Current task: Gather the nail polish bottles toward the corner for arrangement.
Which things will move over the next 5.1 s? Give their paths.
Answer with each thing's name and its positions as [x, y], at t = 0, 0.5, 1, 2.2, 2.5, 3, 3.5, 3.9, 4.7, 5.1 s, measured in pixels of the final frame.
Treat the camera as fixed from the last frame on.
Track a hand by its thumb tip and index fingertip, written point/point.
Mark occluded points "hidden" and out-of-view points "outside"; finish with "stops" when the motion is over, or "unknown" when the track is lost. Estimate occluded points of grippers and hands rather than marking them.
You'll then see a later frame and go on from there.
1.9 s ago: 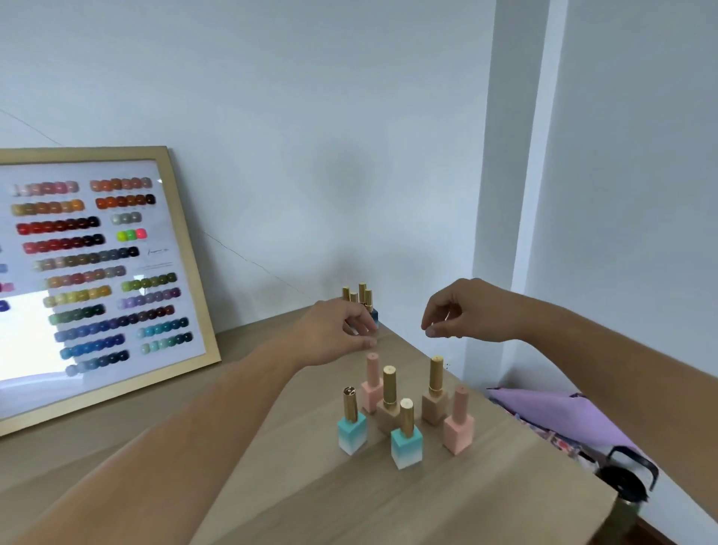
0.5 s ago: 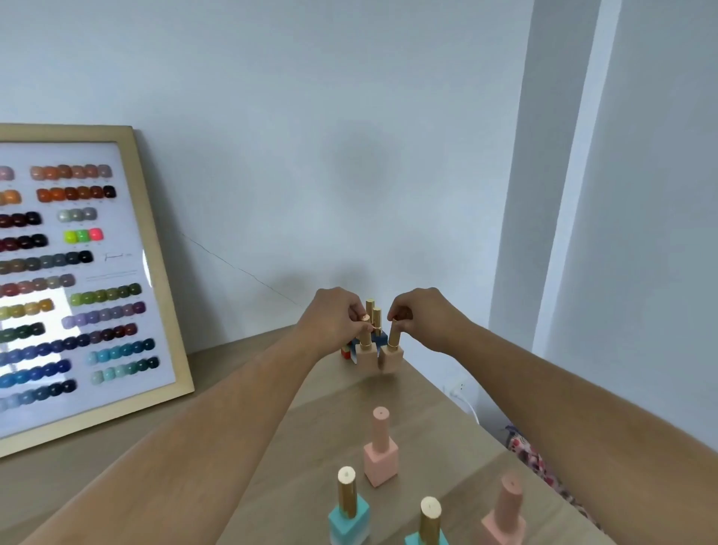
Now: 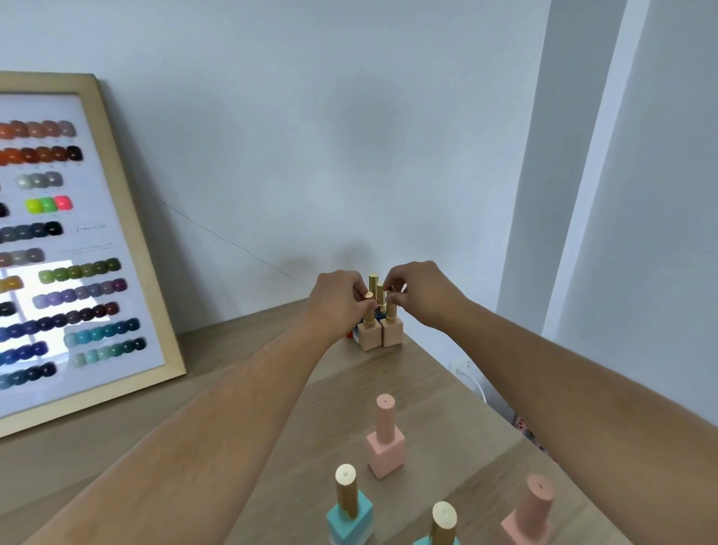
pink nail polish bottle: [386, 442] [386, 442] [386, 442] [388, 441] [383, 388] [376, 340] [376, 338] [377, 338] [375, 343] [375, 343]
pink nail polish bottle: [531, 519] [531, 519] [531, 519] [509, 503] [459, 394] [399, 330] [395, 332] [397, 331] [395, 316] [395, 316]
left hand: [373, 304]/[368, 299] [376, 306]/[368, 296] [370, 299]/[360, 284] [402, 413]/[402, 396] [382, 355]/[388, 345] [367, 314]/[379, 309] [372, 312]/[379, 305] [374, 312]/[381, 306] [369, 341]/[366, 343] [383, 490]/[368, 453]
right hand: [388, 295]/[385, 289] [386, 292]/[381, 286] [389, 292]/[390, 284] [523, 500]/[507, 488] [480, 377]/[465, 375] [407, 309]/[398, 305] [401, 310]/[389, 303] [401, 311]/[390, 301] [418, 335]/[425, 334] outside/[423, 513]

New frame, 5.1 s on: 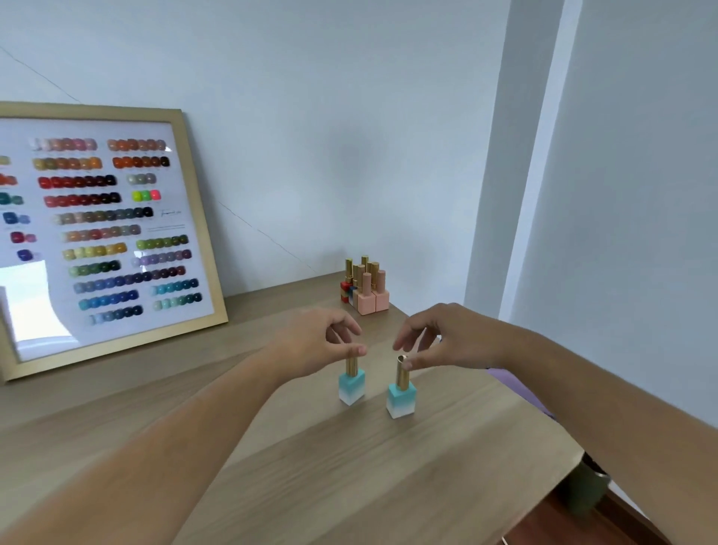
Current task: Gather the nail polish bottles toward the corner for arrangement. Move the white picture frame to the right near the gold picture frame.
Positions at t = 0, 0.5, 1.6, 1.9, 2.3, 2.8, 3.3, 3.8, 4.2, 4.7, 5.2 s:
teal and white nail polish bottle: [351, 381] [353, 374] [372, 304] [372, 304] [373, 303] [373, 299] hidden hidden hidden hidden hidden
teal and white nail polish bottle: [401, 393] [401, 385] [388, 301] [387, 301] [388, 299] [388, 297] [388, 297] hidden hidden hidden hidden
left hand: [372, 349]/[364, 335] [365, 350]/[360, 339] [377, 285]/[377, 277] [378, 288]/[378, 277] [377, 287]/[378, 276] [369, 284]/[369, 275] [234, 314]/[227, 302] outside outside outside outside
right hand: [397, 365]/[392, 352] [399, 361]/[393, 354] [387, 284]/[382, 279] [385, 284]/[380, 279] [387, 283]/[381, 277] [389, 275]/[384, 268] [267, 297]/[265, 294] outside outside outside outside

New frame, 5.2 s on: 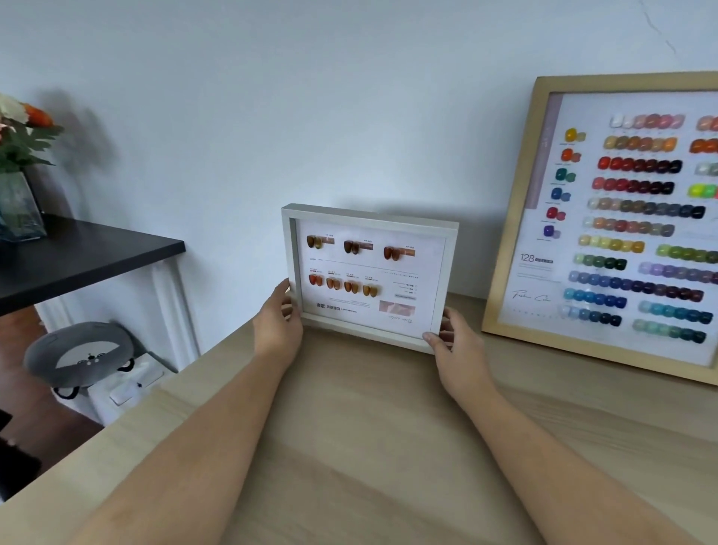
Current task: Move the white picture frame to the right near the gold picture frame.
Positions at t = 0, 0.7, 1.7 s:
white picture frame: [366, 278] [380, 255] [381, 254]
left hand: [294, 309]/[291, 282] [309, 277]/[315, 258] [318, 278]/[314, 258]
right hand: [426, 333]/[431, 307] [420, 296]/[424, 278] [421, 296]/[432, 277]

